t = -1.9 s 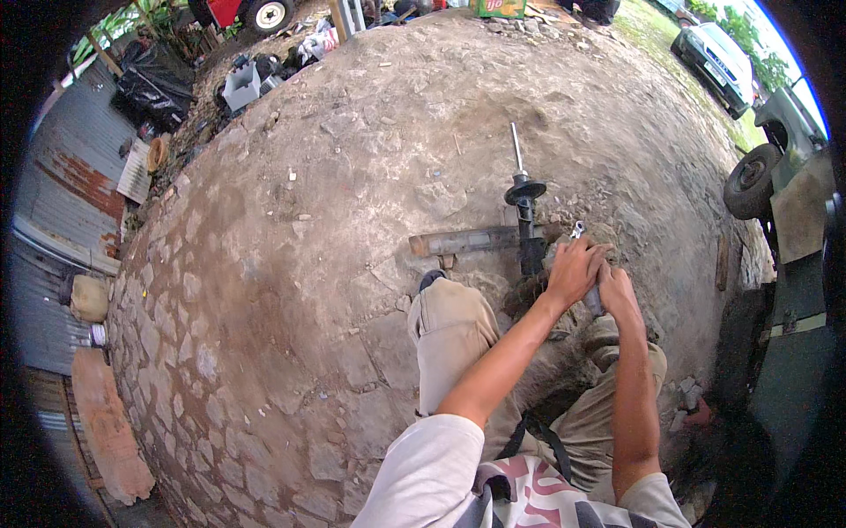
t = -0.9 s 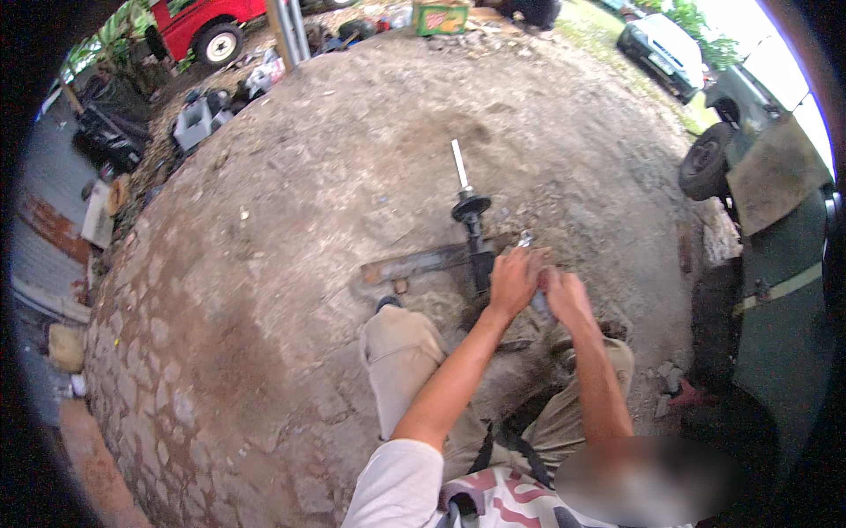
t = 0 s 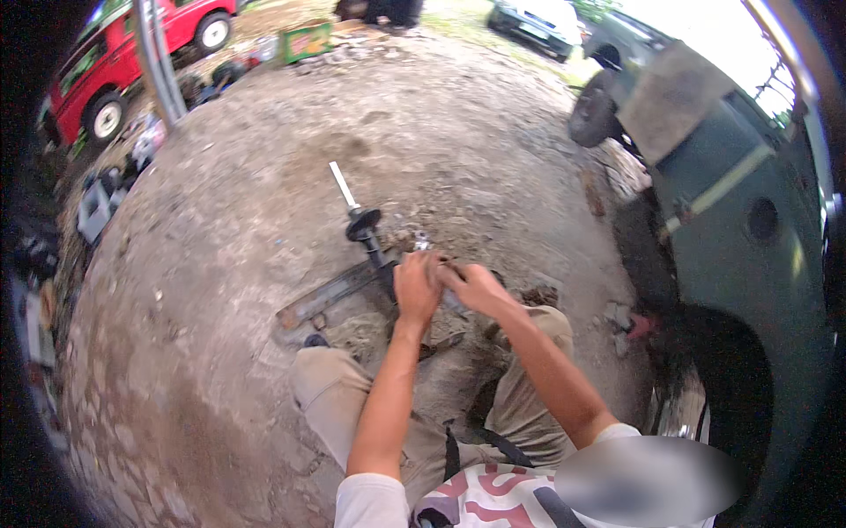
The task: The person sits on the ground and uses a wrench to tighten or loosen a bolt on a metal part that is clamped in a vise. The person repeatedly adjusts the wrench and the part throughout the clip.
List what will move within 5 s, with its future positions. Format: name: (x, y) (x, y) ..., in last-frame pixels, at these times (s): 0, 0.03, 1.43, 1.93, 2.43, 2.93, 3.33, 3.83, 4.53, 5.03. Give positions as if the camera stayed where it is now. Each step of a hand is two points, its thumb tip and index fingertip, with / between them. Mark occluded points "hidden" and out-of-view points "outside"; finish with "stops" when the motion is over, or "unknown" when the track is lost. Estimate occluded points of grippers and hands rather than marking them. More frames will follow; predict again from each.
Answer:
right hand: (450, 271)/(451, 281) (448, 269)/(449, 278) (460, 289)/(453, 284) (463, 288)/(455, 283) (462, 285)/(462, 285) (447, 281)/(455, 283) (446, 265)/(454, 278) stops

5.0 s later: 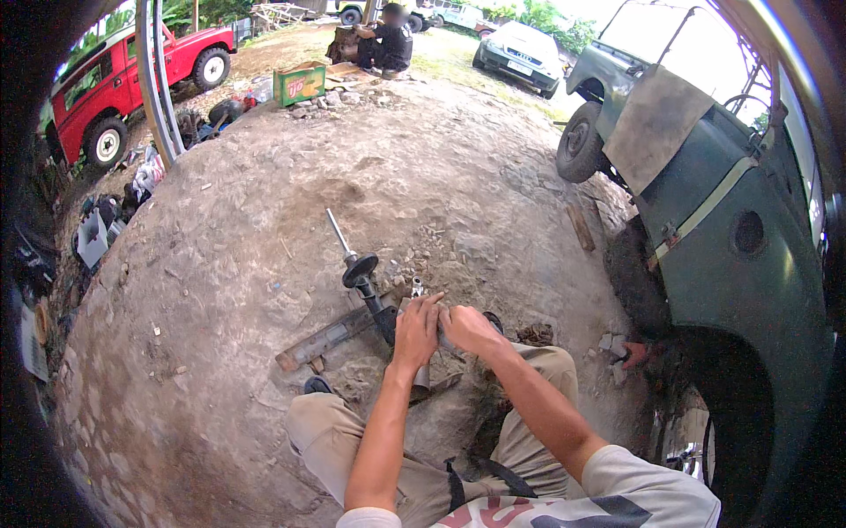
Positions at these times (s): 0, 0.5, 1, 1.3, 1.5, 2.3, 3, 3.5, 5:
left hand: (433, 308)/(438, 295) (437, 309)/(439, 293) (440, 310)/(441, 294) (440, 309)/(440, 290) (438, 309)/(438, 291) (431, 307)/(432, 293) (424, 306)/(421, 284) stops
right hand: (440, 310)/(449, 326) (444, 312)/(451, 321) (447, 305)/(453, 315) (447, 305)/(457, 315) (445, 307)/(451, 315) (439, 307)/(444, 316) (434, 302)/(434, 309) (434, 304)/(434, 306) (445, 294)/(451, 306)

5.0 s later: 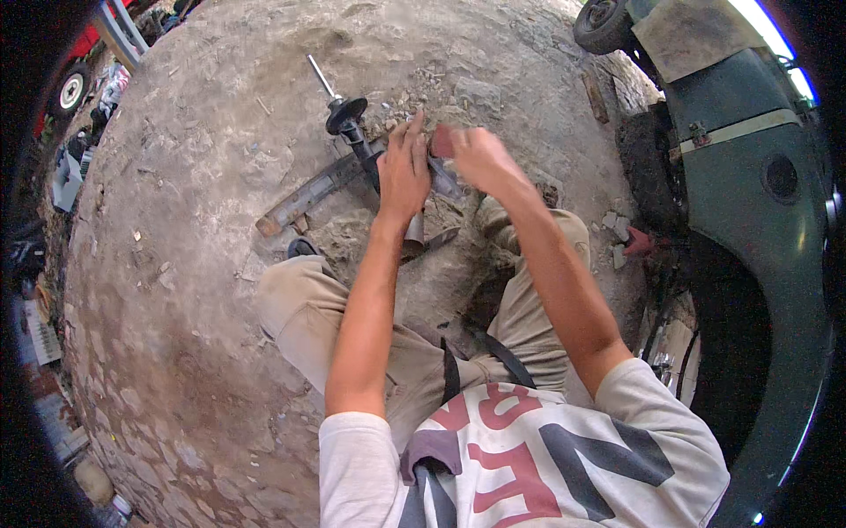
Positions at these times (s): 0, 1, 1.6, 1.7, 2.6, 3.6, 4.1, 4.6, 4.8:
reddish-brown sandpaper piece: (442, 141) (443, 145) (480, 141) (463, 163) (461, 166) (459, 152) (454, 149) (446, 145) (453, 147)
left hand: (427, 137)/(425, 111) (430, 139)/(432, 119) (434, 141)/(430, 133) (442, 145)/(431, 134) (446, 154)/(430, 143) (445, 151)/(429, 134) (443, 148)/(433, 124) (437, 142)/(434, 123) (446, 143)/(442, 123)
right hand: (453, 127)/(458, 143) (451, 141)/(454, 160) (491, 143)/(494, 169) (469, 157)/(477, 183) (465, 168)/(467, 187) (456, 151)/(460, 172) (453, 148)/(452, 158) (452, 141)/(458, 165) (455, 143)/(460, 162)

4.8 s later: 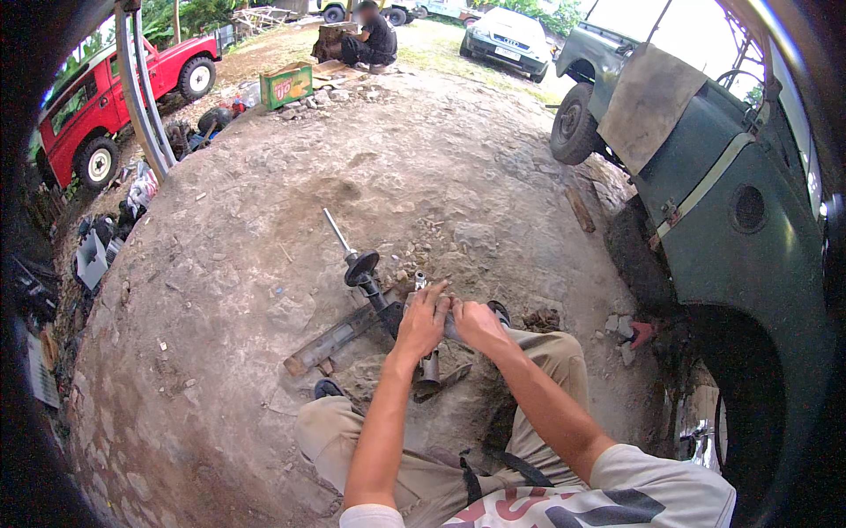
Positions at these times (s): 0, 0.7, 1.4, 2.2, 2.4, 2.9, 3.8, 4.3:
reddish-brown sandpaper piece: (452, 302) (443, 287) (434, 293) (450, 305) (454, 303) (452, 300) (463, 308) (465, 312)
right hand: (453, 300)/(459, 314) (445, 289)/(445, 292) (443, 292)/(447, 301) (452, 304)/(457, 315) (455, 304)/(461, 320) (455, 301)/(459, 317) (469, 307)/(478, 326) (473, 306)/(479, 325)

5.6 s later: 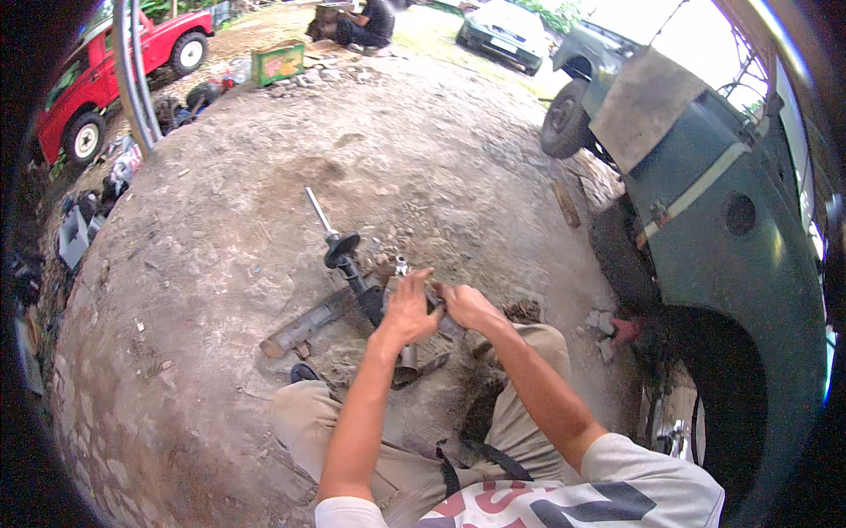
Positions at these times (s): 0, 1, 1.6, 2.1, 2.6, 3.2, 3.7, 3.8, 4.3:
grey metal mount bracket: (432, 305) (425, 294) (421, 292) (423, 290) (419, 281) (419, 296) stops
reddish-brown sandpaper piece: (439, 288) (441, 278) (432, 268) (431, 269) (430, 264) (428, 270) (418, 267) (423, 268) (436, 259)
left hand: (438, 305)/(422, 271) (443, 311)/(422, 270) (438, 310)/(415, 256) (438, 303)/(412, 254) (427, 301)/(411, 255) (438, 316)/(417, 276) (413, 352)/(383, 323) (409, 362)/(378, 337) (414, 343)/(398, 323)
right hand: (441, 285)/(440, 290) (446, 274)/(449, 286) (432, 269)/(435, 275) (430, 266)/(434, 281) (428, 268)/(424, 274) (427, 286)/(426, 275) (419, 282)/(419, 263) (420, 282)/(423, 268) (437, 278)/(436, 259)

